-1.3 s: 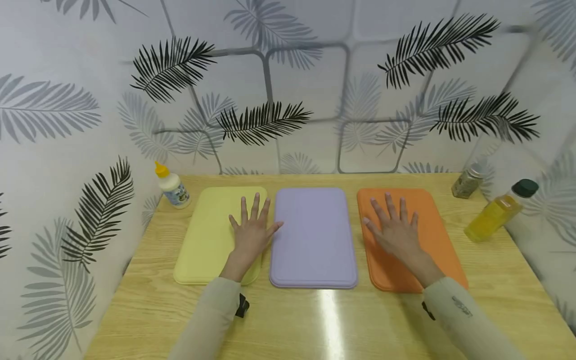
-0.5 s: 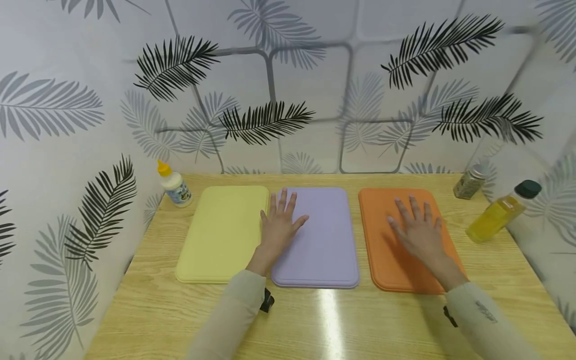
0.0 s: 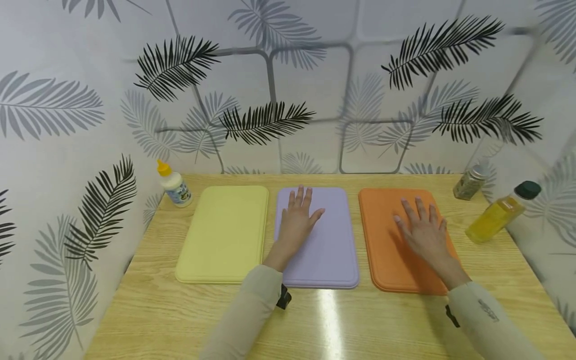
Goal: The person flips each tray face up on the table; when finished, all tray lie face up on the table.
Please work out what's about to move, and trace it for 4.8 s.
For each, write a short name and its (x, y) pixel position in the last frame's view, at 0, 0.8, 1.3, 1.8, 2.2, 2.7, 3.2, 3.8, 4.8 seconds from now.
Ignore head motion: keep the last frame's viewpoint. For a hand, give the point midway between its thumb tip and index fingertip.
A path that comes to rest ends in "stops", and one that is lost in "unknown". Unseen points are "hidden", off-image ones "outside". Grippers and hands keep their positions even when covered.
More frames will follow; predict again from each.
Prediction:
left hand: (316, 197) (349, 210) (373, 223) (373, 222) (373, 223) (373, 227) (373, 237) stops
right hand: (392, 206) (402, 207) (413, 211) (421, 214) (419, 217) (419, 216) (430, 212) (437, 207) (434, 192)

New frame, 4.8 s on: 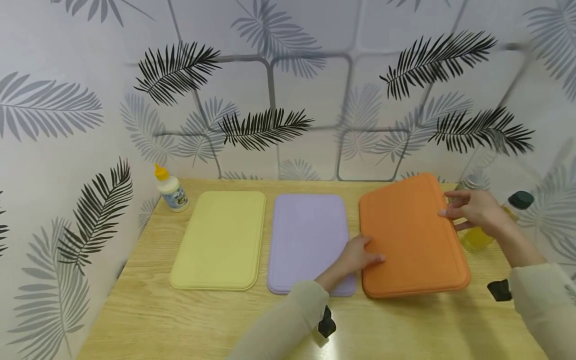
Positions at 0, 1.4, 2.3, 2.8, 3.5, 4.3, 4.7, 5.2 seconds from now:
orange tray: (410, 237) (401, 220) (392, 217) (390, 221) (389, 230) (382, 233) (384, 236) (389, 244)
left hand: (372, 244) (383, 256) (385, 240) (381, 233) (374, 236) (359, 241) (355, 241) (353, 232)
right hand: (430, 200) (405, 176) (385, 176) (378, 178) (361, 186) (398, 226) (403, 243) (412, 249)

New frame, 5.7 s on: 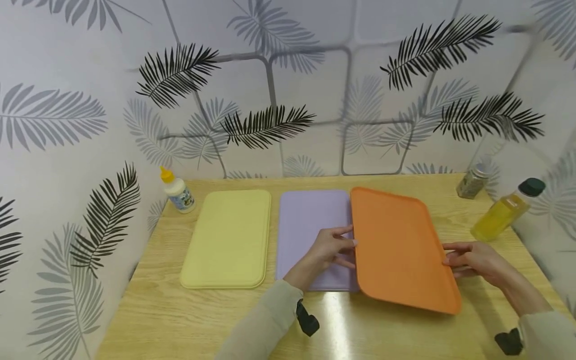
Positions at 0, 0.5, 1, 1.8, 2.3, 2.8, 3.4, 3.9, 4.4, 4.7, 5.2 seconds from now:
orange tray: (401, 248) (413, 239) (418, 237) stops
left hand: (353, 230) (362, 230) (366, 237) (370, 237) (370, 234) (360, 225) (301, 219) (293, 227) (292, 229) stops
right hand: (431, 248) (445, 234) (448, 229) (452, 234) (452, 234) (451, 227) (401, 219) (354, 217) (347, 224) stops

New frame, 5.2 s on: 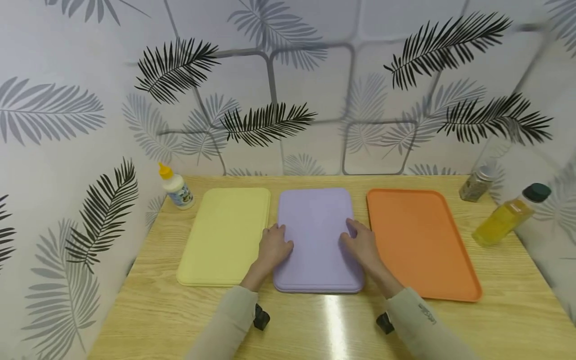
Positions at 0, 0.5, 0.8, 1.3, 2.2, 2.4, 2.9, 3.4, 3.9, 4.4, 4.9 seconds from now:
purple tray: (318, 240) (317, 243) (318, 244) (321, 244) (326, 241) (324, 238) (318, 230) (317, 222) (319, 220) (316, 226) (304, 231)
left hand: (289, 231) (288, 234) (290, 243) (302, 270) (306, 279) (307, 277) (313, 270) (316, 254) (322, 254) (313, 254) (279, 245)
right hand: (345, 223) (349, 220) (349, 220) (352, 219) (351, 205) (344, 198) (328, 187) (316, 182) (323, 181) (330, 222) (331, 233)

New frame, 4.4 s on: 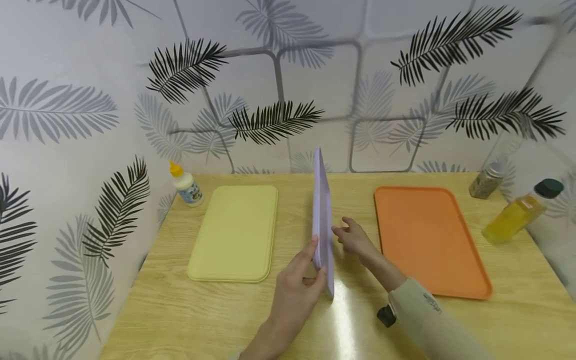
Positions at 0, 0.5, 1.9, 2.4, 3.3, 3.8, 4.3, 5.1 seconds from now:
purple tray: (323, 222) (311, 228) (324, 250) (328, 242) (330, 234) stops
left hand: (320, 249) (287, 241) (282, 238) (287, 235) (291, 226) (292, 226) (252, 215) (211, 228)
right hand: (337, 220) (338, 230) (363, 238) (363, 231) (367, 225) (369, 231) (350, 215) (296, 222)

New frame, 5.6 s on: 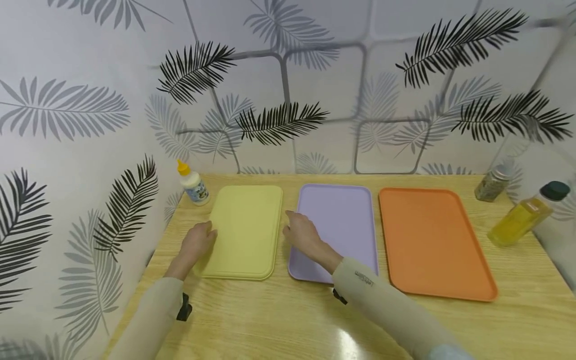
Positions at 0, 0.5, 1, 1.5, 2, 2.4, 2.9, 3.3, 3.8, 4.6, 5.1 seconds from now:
yellow tray: (241, 231) (241, 231) (241, 231) (241, 232) (242, 230) (242, 229) (238, 227) (242, 227) (246, 223) (249, 223) (250, 218)
left hand: (221, 223) (223, 223) (223, 223) (223, 223) (226, 223) (225, 221) (222, 222) (224, 232) (228, 253) (235, 259) (241, 262)
right hand: (289, 217) (282, 216) (276, 218) (273, 229) (271, 221) (277, 213) (272, 207) (276, 205) (277, 200) (274, 191) (265, 184)

